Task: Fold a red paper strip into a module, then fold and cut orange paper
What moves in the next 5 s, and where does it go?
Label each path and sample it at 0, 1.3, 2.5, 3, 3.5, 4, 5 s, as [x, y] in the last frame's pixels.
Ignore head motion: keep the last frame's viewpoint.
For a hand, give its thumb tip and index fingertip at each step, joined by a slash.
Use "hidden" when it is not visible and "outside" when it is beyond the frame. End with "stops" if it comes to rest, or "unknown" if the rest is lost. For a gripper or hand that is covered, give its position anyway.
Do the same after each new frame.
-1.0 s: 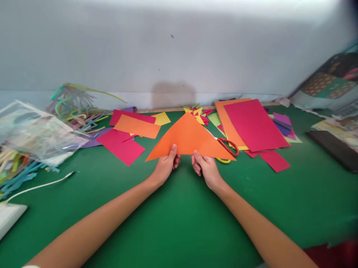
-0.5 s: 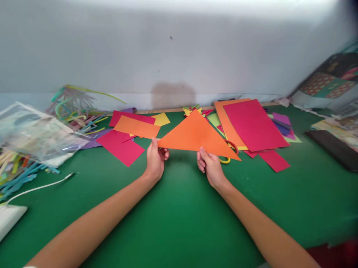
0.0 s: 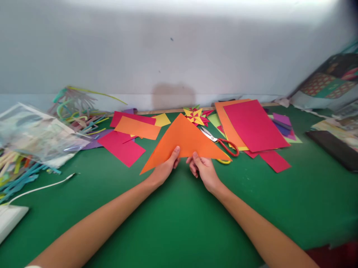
orange paper square: [182, 141] [197, 135] [187, 154] [194, 167] [203, 162] [195, 165] [189, 144]
left hand: [177, 147]/[174, 166] [166, 141]/[174, 155] [176, 143]/[171, 137] [177, 149]/[179, 137] [173, 146]/[178, 156] [176, 152]/[173, 141] [159, 142]/[162, 131]
right hand: [192, 153]/[191, 168] [203, 147]/[198, 157] [198, 153]/[196, 154] [195, 158]/[193, 158] [208, 143]/[208, 157] [213, 141]/[220, 153] [207, 143]/[206, 142]

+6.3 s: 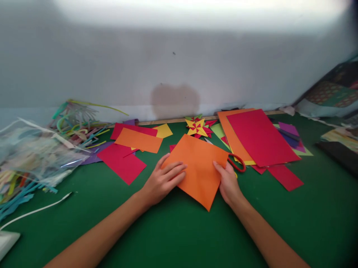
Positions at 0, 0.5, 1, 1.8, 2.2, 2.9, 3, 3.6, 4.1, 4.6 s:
orange paper square: [197, 167] [198, 171] [195, 177] [201, 178] [201, 175] [187, 155] [187, 155] [188, 160] [190, 166] [190, 169]
left hand: [177, 177]/[188, 177] [178, 174]/[182, 159] [175, 170]/[176, 169] [181, 189]/[196, 187] [173, 168]/[175, 168] [161, 155]/[161, 156] [162, 155]/[161, 156] [164, 156]/[162, 159] [169, 159]/[165, 144] [168, 159]/[166, 148]
right hand: [214, 160]/[213, 154] [216, 159]/[215, 153] [213, 161]/[209, 159] [216, 161]/[212, 157] [212, 165]/[208, 161] [230, 161]/[211, 151] [215, 171]/[206, 157] [213, 162]/[212, 155] [212, 163]/[215, 156] [213, 164]/[213, 153]

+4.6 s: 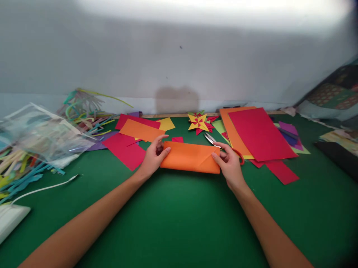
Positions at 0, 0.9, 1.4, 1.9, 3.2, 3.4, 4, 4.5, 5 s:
left hand: [170, 147]/[169, 137] [171, 148]/[170, 145] stops

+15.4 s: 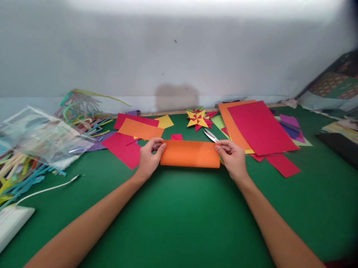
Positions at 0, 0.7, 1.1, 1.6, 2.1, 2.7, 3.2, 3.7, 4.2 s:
orange paper square: [190, 153] [190, 155] [187, 162] [180, 169] stops
left hand: [166, 144]/[164, 143] [166, 144]/[164, 146] [163, 152]/[161, 154] [155, 160]/[155, 162] [155, 160]/[159, 157] [157, 161]/[160, 162] [156, 159]/[159, 154] [159, 159]/[172, 164] [162, 162]/[183, 161]
right hand: [215, 146]/[216, 145] [215, 146]/[215, 145] [212, 152]/[210, 153] [203, 157]/[201, 159] [202, 158]/[201, 157] [202, 159]/[200, 160] stops

